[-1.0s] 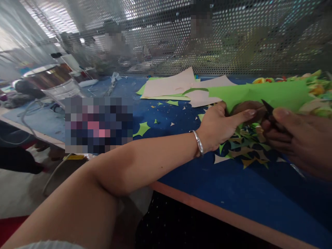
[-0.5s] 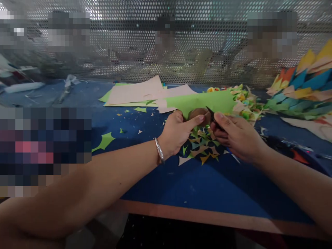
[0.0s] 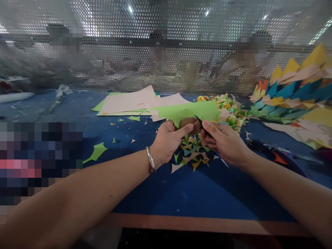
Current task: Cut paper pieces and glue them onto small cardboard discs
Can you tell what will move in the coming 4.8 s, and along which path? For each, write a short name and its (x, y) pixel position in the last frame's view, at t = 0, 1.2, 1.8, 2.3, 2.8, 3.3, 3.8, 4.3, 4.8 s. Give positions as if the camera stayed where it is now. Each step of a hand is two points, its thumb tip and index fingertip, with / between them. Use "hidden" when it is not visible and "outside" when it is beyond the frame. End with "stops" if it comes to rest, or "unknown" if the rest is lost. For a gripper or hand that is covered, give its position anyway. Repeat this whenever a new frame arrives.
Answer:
light green paper sheet: (189, 111) (193, 112) (190, 110) (194, 106) (201, 96) (212, 93) (222, 89) (226, 90) (222, 95)
left hand: (200, 125)/(191, 130) (198, 124)/(196, 118) (201, 125)/(198, 121) (199, 126)/(196, 125) (199, 128)/(197, 128) (199, 130)/(196, 128) (200, 131)/(195, 130) (200, 132)/(196, 130) (200, 135)/(198, 134)
right hand: (202, 121)/(203, 138) (203, 121)/(207, 139) (204, 121)/(207, 139) (203, 121)/(208, 138) (203, 122)/(209, 139) (203, 123)/(212, 139) (204, 123)/(212, 140) (204, 124)/(213, 140) (204, 126)/(215, 141)

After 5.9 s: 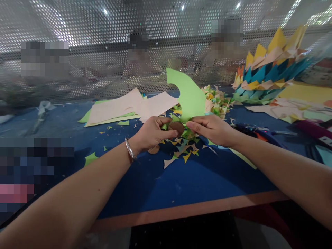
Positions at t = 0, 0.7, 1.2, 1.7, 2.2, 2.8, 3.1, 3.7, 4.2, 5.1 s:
light green paper sheet: (190, 97) (185, 102) (190, 98) stops
larger brown cardboard disc: (176, 129) (175, 127) (177, 122) (173, 118) (178, 124) (176, 124) (174, 121) stops
left hand: (179, 135)/(178, 135) (181, 131)/(177, 128) (183, 124)/(181, 121) (179, 120)/(177, 116) (185, 127)/(185, 126) (184, 126)/(183, 124) (180, 126)/(179, 122) (184, 128)/(180, 123) (182, 127)/(176, 120) (183, 127)/(178, 122)
right hand: (184, 125)/(199, 134) (182, 128)/(192, 130) (182, 124)/(189, 128) (189, 115)/(191, 130) (187, 117)/(193, 132) (187, 117)/(195, 132) (188, 116)/(197, 131) stops

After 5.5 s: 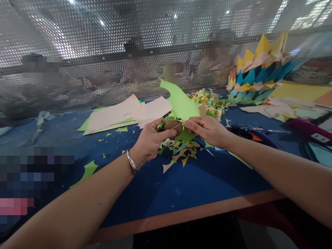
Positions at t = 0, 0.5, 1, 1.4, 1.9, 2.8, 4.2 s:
light green paper sheet: (183, 106) (183, 113) (182, 113) (182, 113) (180, 113) (181, 116) (180, 120)
larger brown cardboard disc: (173, 128) (174, 128) (175, 129) (174, 129) (174, 130) (174, 131) (185, 155)
small dark scissors: (184, 123) (183, 124) (184, 125) hidden hidden hidden (189, 132)
left hand: (181, 134)/(177, 125) (181, 133)/(174, 125) (180, 133)/(179, 125) (179, 132)/(179, 127) (179, 133)/(180, 129) (177, 135)/(178, 135) (168, 133)/(165, 126)
right hand: (183, 123)/(194, 135) (183, 123)/(194, 135) (183, 122)/(194, 135) (182, 123)/(194, 135) (182, 124)/(195, 135) (182, 125)/(195, 135) (183, 139)/(194, 140)

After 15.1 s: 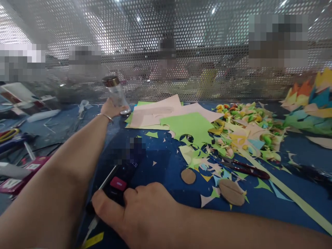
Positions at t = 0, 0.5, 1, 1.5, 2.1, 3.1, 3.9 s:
black smartphone: (120, 180) (120, 180) (120, 180) (116, 173) (121, 116) (133, 113) (133, 113)
right hand: (108, 230)/(94, 199) (108, 230)/(95, 200) (117, 217)/(96, 197) (124, 213)/(105, 191) (128, 212)/(109, 192) (137, 211)/(132, 207) (246, 169)/(251, 172)

